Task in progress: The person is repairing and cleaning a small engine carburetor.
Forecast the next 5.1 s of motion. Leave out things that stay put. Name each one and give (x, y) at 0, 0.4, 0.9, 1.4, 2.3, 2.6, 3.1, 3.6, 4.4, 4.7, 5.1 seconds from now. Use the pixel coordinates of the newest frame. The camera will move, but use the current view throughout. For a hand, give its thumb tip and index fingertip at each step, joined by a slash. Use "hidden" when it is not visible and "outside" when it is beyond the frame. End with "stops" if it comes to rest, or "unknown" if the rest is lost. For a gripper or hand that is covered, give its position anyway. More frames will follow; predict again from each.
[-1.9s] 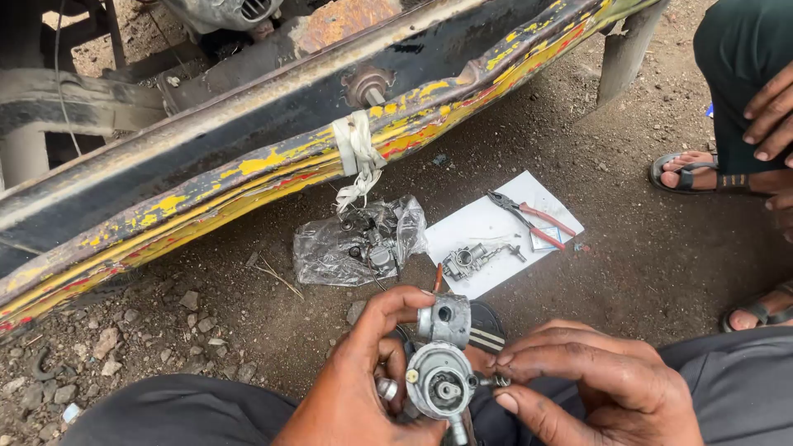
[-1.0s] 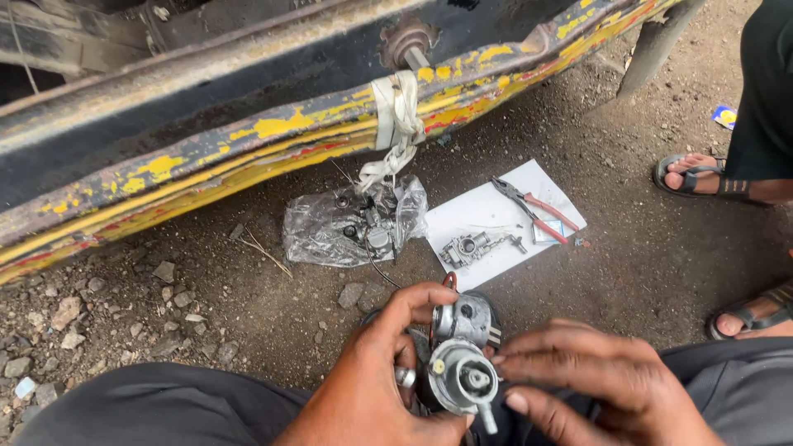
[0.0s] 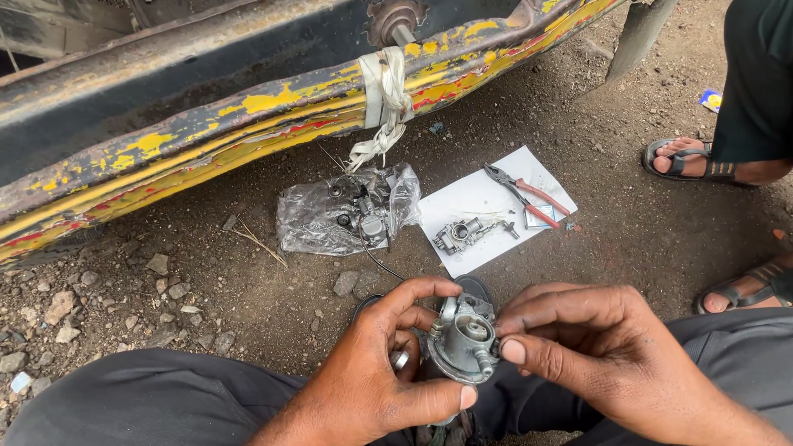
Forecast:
grey metal carburetor body: (463, 343) (463, 344) (458, 341) (465, 351) (454, 331) (457, 338) (460, 339) (452, 339) (455, 339) (458, 340) (418, 299)
left hand: (466, 399)/(455, 295) (470, 400)/(454, 296) (465, 400)/(451, 298) (464, 412)/(456, 304) (460, 394)/(447, 289) (461, 397)/(448, 291) (458, 393)/(444, 295) (452, 392)/(443, 295) (455, 399)/(449, 299) (461, 399)/(452, 296) (424, 323)/(408, 249)
right hand: (516, 352)/(494, 341) (505, 358)/(498, 354) (502, 365)/(484, 349) (511, 388)/(500, 354) (513, 344)/(505, 324) (510, 349)/(505, 335) (520, 348)/(510, 331) (519, 346)/(505, 331) (515, 343)/(503, 333) (511, 347)/(500, 336) (482, 376)/(476, 331)

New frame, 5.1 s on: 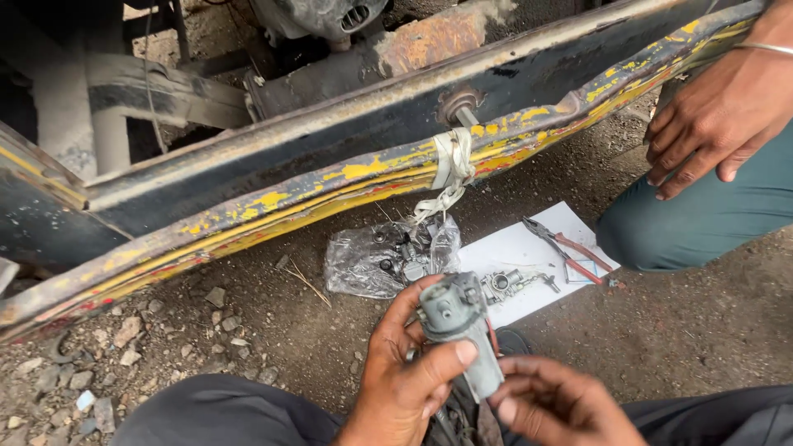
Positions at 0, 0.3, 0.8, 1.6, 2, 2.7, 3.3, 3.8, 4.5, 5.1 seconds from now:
grey metal carburetor body: (461, 332) (424, 306) (407, 316) (476, 374) (481, 382) (481, 372) (483, 387) (477, 373) (481, 378) (486, 388)
silver offset ring wrench: (442, 398) (440, 410) (474, 399) (524, 383) (526, 394) (560, 402) (541, 403) (563, 381) (567, 378) (579, 418)
left hand: (471, 354)/(449, 286) (421, 306)/(419, 279) (411, 331)/(390, 261) (509, 425)/(493, 361) (503, 431)/(498, 366) (492, 404)/(476, 340) (501, 437)/(496, 370) (492, 409)/(479, 342) (490, 415)/(481, 342) (495, 423)/(485, 345)
right hand: (511, 412)/(503, 367) (466, 436)/(494, 341) (554, 358)/(546, 321) (532, 382)/(533, 382) (534, 392)/(535, 400) (553, 368)/(539, 388) (556, 397)/(555, 387) (586, 380)/(572, 369) (582, 384)/(578, 384) (586, 389)/(576, 401)

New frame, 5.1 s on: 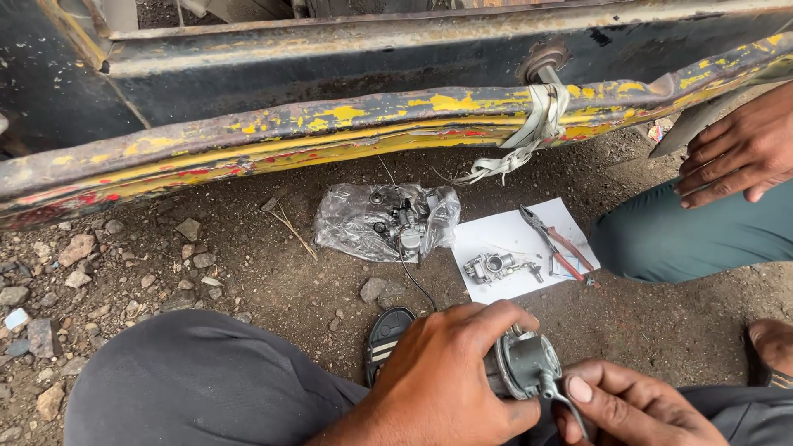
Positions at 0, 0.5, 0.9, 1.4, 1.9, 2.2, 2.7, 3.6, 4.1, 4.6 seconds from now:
grey metal carburetor body: (523, 365) (522, 383) (512, 364) (514, 367) (484, 323) (498, 342) (501, 351) (512, 386) (505, 352) (506, 371)
silver offset ring wrench: (570, 409) (551, 414) (566, 396) (547, 398) (569, 381) (561, 373) (562, 385) (556, 409) (553, 399) (560, 398)
left hand: (530, 402)/(526, 323) (533, 433)/(530, 364) (520, 404)/(524, 326) (530, 424)/(528, 359) (499, 349)/(488, 281) (516, 379)/(509, 328) (519, 395)/(514, 336) (521, 439)/(529, 380) (516, 384)/(507, 313) (524, 415)/(520, 362)
right hand: (583, 383)/(568, 393) (570, 407)/(577, 390) (591, 399)/(575, 392) (575, 396)/(574, 377) (604, 423)/(578, 418) (591, 380)/(587, 390) (716, 214)/(673, 214) (575, 400)/(580, 407) (772, 213)/(698, 213) (588, 384)/(575, 392)

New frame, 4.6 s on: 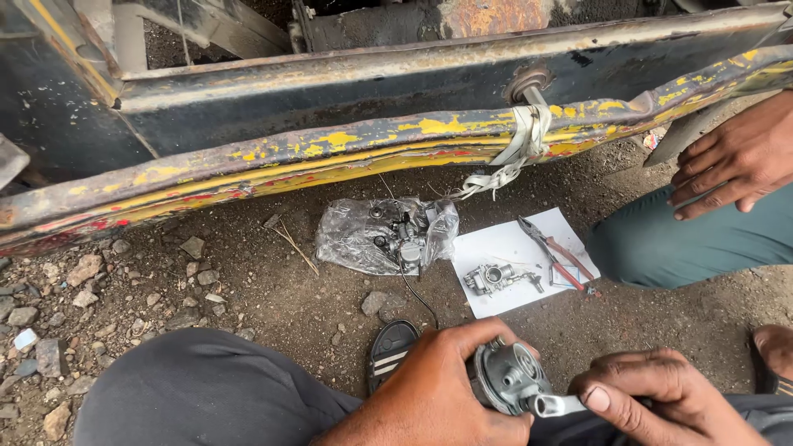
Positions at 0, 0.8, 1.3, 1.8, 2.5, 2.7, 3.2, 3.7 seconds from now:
grey metal carburetor body: (508, 377) (496, 362) (516, 396) (508, 377) (503, 358) (500, 357) (508, 379) (511, 390)
silver offset ring wrench: (564, 404) (589, 414) (564, 417) (563, 401) (554, 405) (572, 403) (557, 401) (546, 414)
left hand: (526, 419)/(522, 368) (512, 398)/(510, 332) (527, 445)/(526, 383) (532, 428)/(525, 369) (511, 389)/(500, 323) (509, 382)/(500, 320) (521, 421)/(512, 366) (521, 443)/(519, 381)
right hand: (591, 389)/(579, 397) (750, 210)/(688, 215) (583, 393)/(573, 401) (591, 398)/(591, 409) (710, 146)/(673, 156) (768, 208)/(699, 217) (587, 387)/(574, 398) (569, 402)/(565, 411)

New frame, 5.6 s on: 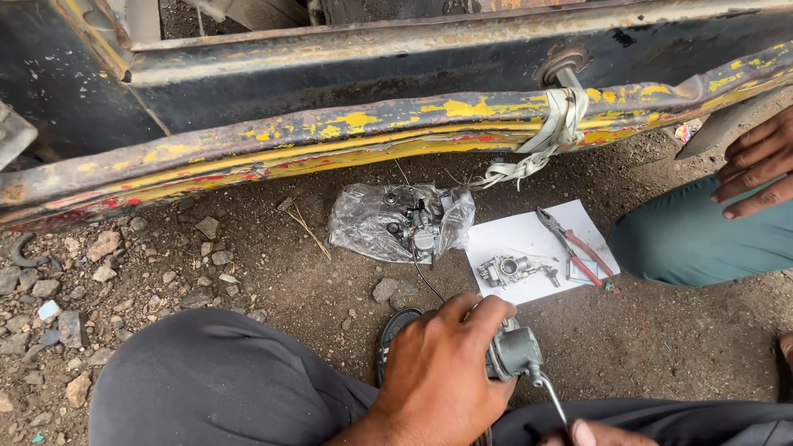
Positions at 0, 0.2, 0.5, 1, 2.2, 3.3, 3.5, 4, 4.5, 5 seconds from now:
grey metal carburetor body: (513, 352) (502, 350) (516, 368) (519, 358) (506, 360) (518, 382) (516, 374) (503, 345) (503, 349) (509, 364)
silver offset ring wrench: hidden (577, 391) (563, 393) (562, 410) (541, 389) (543, 409) (543, 396) (541, 403) (556, 382) (553, 388)
left hand: (509, 376)/(503, 319) (506, 379)/(501, 317) (524, 410)/(517, 352) (518, 382)/(513, 323) (511, 402)/(509, 343) (519, 425)/(520, 367) (520, 420)/(520, 358) (503, 382)/(492, 308) (506, 372)/(499, 309) (518, 405)/(514, 346)

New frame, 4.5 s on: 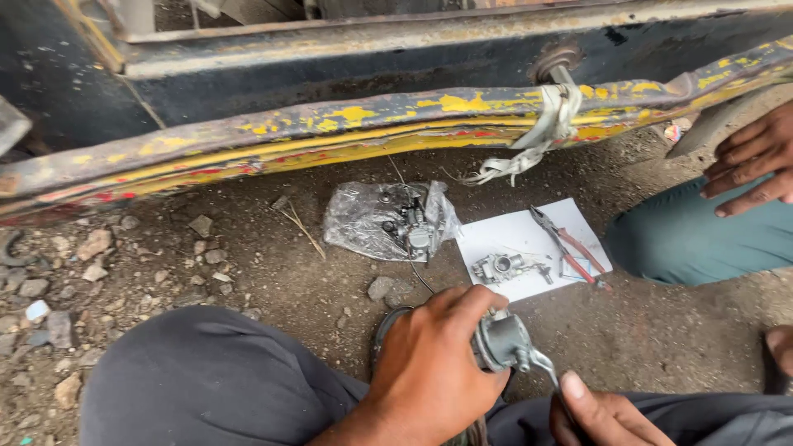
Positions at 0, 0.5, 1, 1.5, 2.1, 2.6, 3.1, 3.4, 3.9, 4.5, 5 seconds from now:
grey metal carburetor body: (502, 342) (508, 356) (500, 347) (520, 350) (511, 368) (514, 381) (508, 357) (504, 336) (513, 347) (504, 357) (501, 358)
silver offset ring wrench: (553, 377) (550, 381) (527, 375) (549, 401) (555, 384) (547, 404) (535, 380) (540, 386) (550, 397) (556, 388) (541, 384)
left hand: (505, 365)/(499, 302) (517, 397)/(513, 339) (502, 388)/(504, 329) (497, 374)/(513, 305) (515, 408)/(518, 352) (520, 428)/(520, 366) (518, 411)/(515, 358) (497, 362)/(492, 299) (504, 375)/(501, 308) (518, 404)/(512, 350) (511, 408)/(505, 353)
right hand: (573, 383)/(581, 441) (566, 369)/(599, 401) (644, 311)/(642, 323) (785, 192)/(720, 207) (576, 372)/(607, 405) (561, 403)/(571, 404) (547, 381)/(560, 405) (727, 168)/(708, 171) (769, 194)/(723, 212) (585, 383)/(588, 411) (558, 381)/(574, 405)

